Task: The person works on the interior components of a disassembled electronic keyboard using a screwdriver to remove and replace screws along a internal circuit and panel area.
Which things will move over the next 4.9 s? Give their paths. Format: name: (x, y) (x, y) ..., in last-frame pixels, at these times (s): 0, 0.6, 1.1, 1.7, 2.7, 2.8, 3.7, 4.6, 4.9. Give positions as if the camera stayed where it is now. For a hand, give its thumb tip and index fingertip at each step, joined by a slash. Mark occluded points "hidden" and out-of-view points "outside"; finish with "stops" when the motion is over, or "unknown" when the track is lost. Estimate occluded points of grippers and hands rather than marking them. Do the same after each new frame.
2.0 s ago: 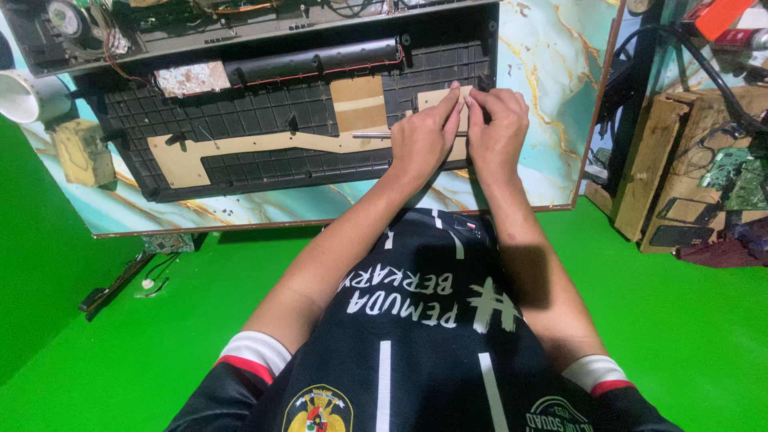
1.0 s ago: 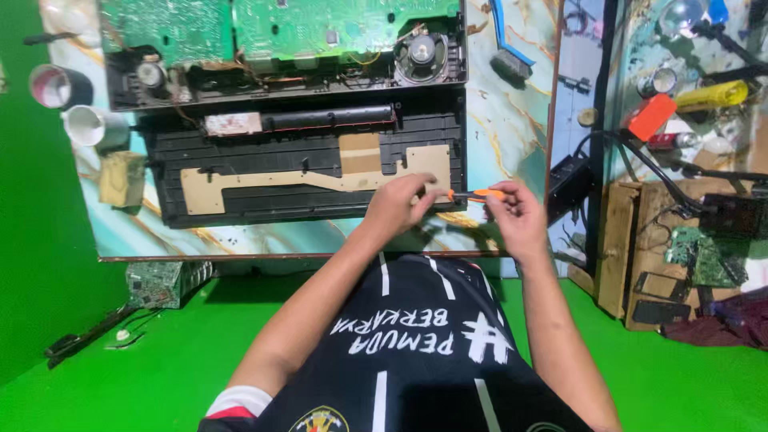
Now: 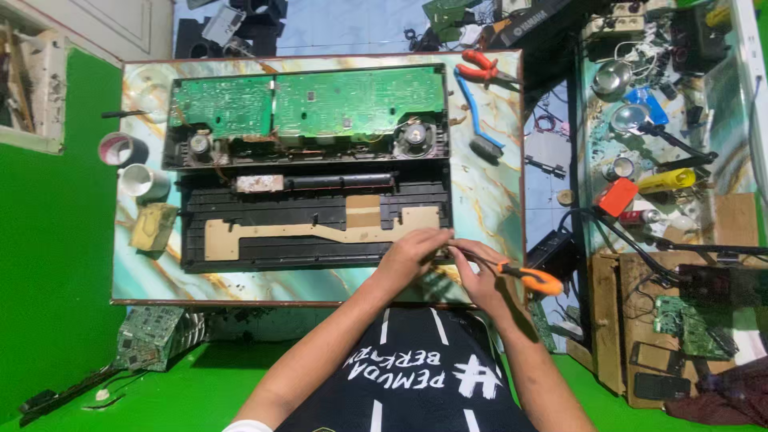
orange and black handled screwdriver: (504, 266) (504, 251) (498, 251) (495, 245) (491, 234) (493, 235) (481, 229) (471, 209) (475, 199)
left hand: (431, 257)/(448, 232) (438, 217)/(432, 204) (439, 216)/(438, 207) (440, 216)/(439, 210) (440, 217)/(437, 214) (440, 217)/(437, 215) (442, 217)/(440, 214) (435, 222)/(433, 210) (474, 222)/(463, 190)
right hand: (452, 251)/(451, 239) (464, 229)/(464, 222) (461, 227)/(463, 220) (460, 224)/(461, 218) (459, 218)/(460, 215) (460, 220)/(461, 216) (453, 216)/(457, 214) (448, 209)/(454, 210) (455, 216)/(455, 216)

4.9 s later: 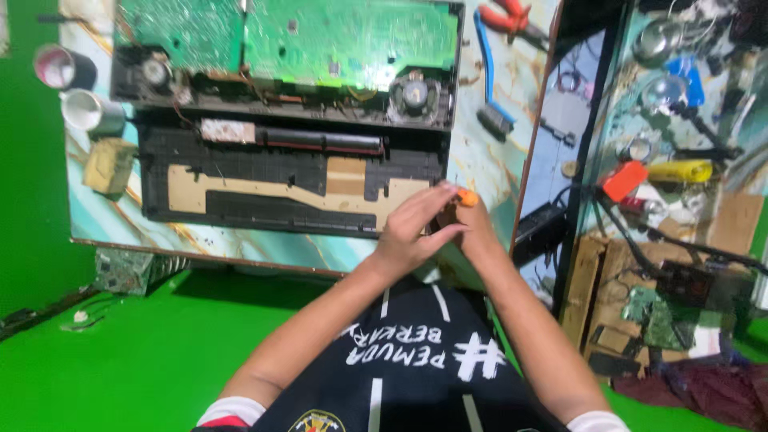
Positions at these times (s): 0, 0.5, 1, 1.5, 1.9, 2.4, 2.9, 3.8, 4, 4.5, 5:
orange and black handled screwdriver: (463, 198) (454, 211) (444, 214) (450, 206) (440, 206) (452, 200) (445, 193) (443, 192) (440, 197) (438, 201) (443, 189)
left hand: (457, 229)/(450, 194) (443, 212)/(455, 195) (444, 213)/(454, 189) (437, 212)/(452, 189) (441, 208)/(447, 184) (443, 205)/(448, 185) (439, 200)/(446, 183) (433, 201)/(443, 182) (433, 203)/(444, 178) (442, 205)/(442, 183) (434, 209)/(431, 183)
right hand: (440, 207)/(440, 207) (486, 213)/(482, 175) (450, 224)/(449, 198) (452, 221)/(452, 191) (446, 218)/(447, 197) (449, 209)/(454, 191) (451, 207)/(449, 181) (446, 207)/(444, 182) (444, 214)/(446, 190) (441, 209)/(437, 193) (436, 201)/(441, 182)

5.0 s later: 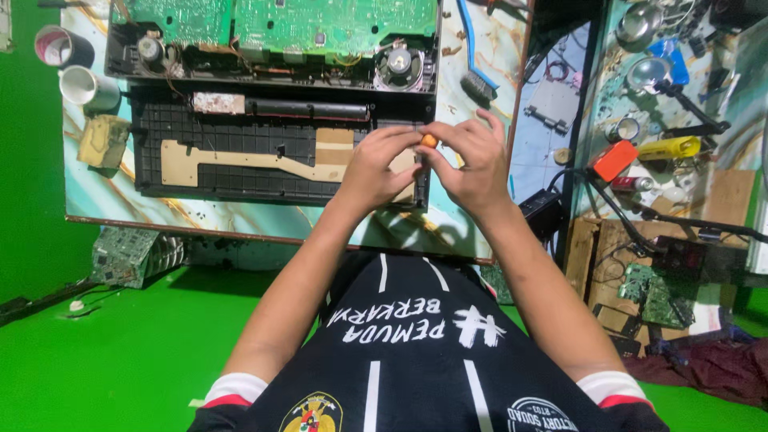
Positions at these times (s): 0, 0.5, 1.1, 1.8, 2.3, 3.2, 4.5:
orange and black handled screwdriver: (428, 142) (416, 146) (412, 150) (395, 142) (306, 194) (260, 231) (272, 205)
left hand: (421, 167)/(417, 140) (406, 166)/(411, 147) (411, 162)/(416, 153) (407, 153)/(410, 137) (291, 190)/(308, 180) (241, 235)/(239, 221) (124, 223)/(126, 221)
right hand: (420, 150)/(426, 130) (414, 159)/(411, 138) (417, 157)/(408, 137) (417, 173)/(424, 129) (387, 207)/(377, 198) (324, 239)/(325, 235) (192, 218)/(192, 217)

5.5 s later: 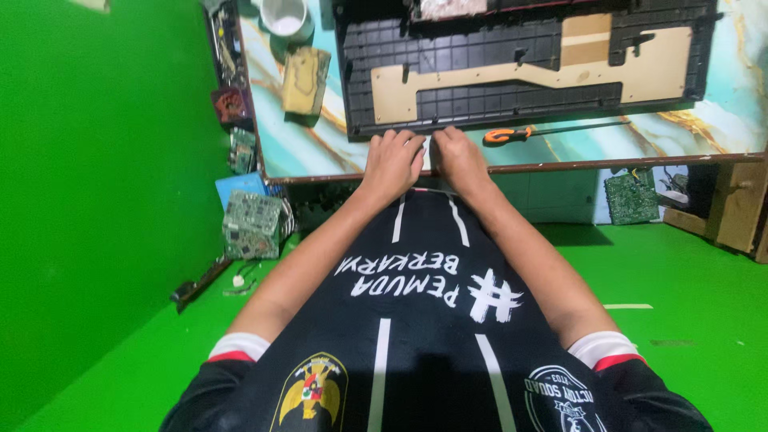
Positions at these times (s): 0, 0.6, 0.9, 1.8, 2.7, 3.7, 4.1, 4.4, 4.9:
left hand: (420, 155)/(423, 141) (447, 130)/(450, 140) (464, 126)/(466, 135) (613, 91)/(603, 91) (636, 59)/(631, 38) (637, 58)/(630, 42) (636, 60)/(631, 42) (634, 60)/(629, 43) (630, 64)/(631, 30)
right hand: (438, 150)/(436, 140) (458, 136)/(462, 129) (482, 132)/(487, 125) (662, 77)/(662, 72) (642, 48)/(644, 44) (635, 52)/(639, 47) (638, 52)/(640, 45) (639, 56)/(643, 47) (641, 57)/(649, 40)

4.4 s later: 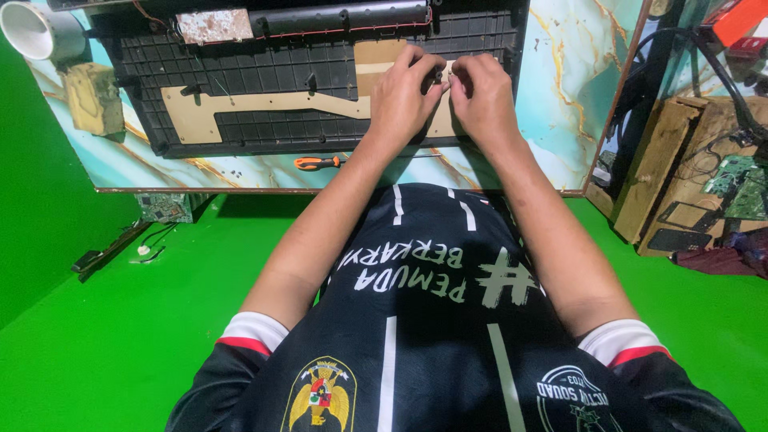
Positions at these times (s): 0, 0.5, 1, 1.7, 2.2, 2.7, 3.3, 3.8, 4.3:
orange and black handled screwdriver: (340, 161) (340, 161) (340, 161) (340, 161) (326, 178) (398, 201) (539, 178) (577, 192) (551, 114)
left hand: (445, 85)/(440, 65) (442, 90)/(437, 51) (379, 137)/(372, 135) (314, 186)/(313, 170) (303, 178)/(309, 168) (314, 233)/(316, 223) (410, 158)/(430, 142) (447, 114)/(441, 79) (446, 75)/(441, 52)
right hand: (454, 78)/(456, 69) (450, 84)/(455, 66) (422, 134)/(424, 130) (371, 182)/(363, 170) (369, 172)/(365, 164) (380, 191)/(379, 186) (450, 162)/(446, 152) (475, 128)/(475, 115) (462, 76)/(464, 71)

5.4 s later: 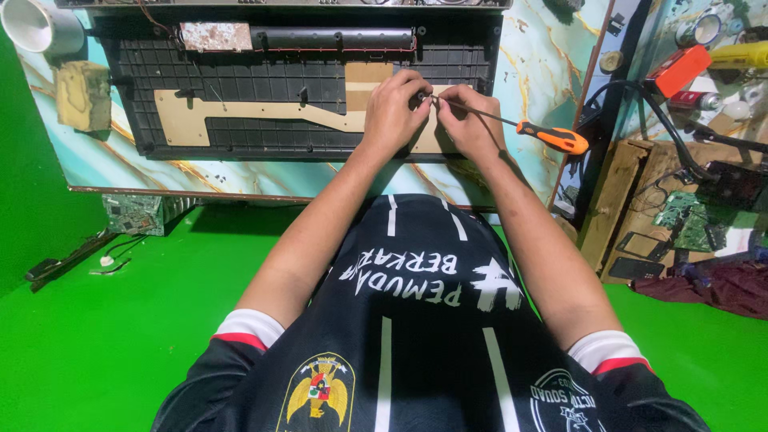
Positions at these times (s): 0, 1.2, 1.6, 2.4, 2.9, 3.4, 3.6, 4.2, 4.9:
orange and black handled screwdriver: (518, 126) (477, 114) (473, 127) (452, 119) (461, 111) (466, 113) (453, 107) (444, 107) (455, 93)
left hand: (428, 102)/(426, 93) (425, 114)/(422, 84) (463, 140)/(477, 106) (451, 132)/(457, 99) (445, 116)/(456, 84) (451, 119)/(459, 94) (443, 113)/(452, 97) (442, 129)/(454, 110) (447, 97)/(457, 64)
right hand: (441, 101)/(443, 96) (437, 98)/(438, 98) (425, 113)/(424, 92) (454, 133)/(453, 104) (459, 119)/(471, 97) (466, 123)/(473, 100) (466, 129)/(459, 93) (460, 136)/(445, 107) (460, 113)/(469, 85)

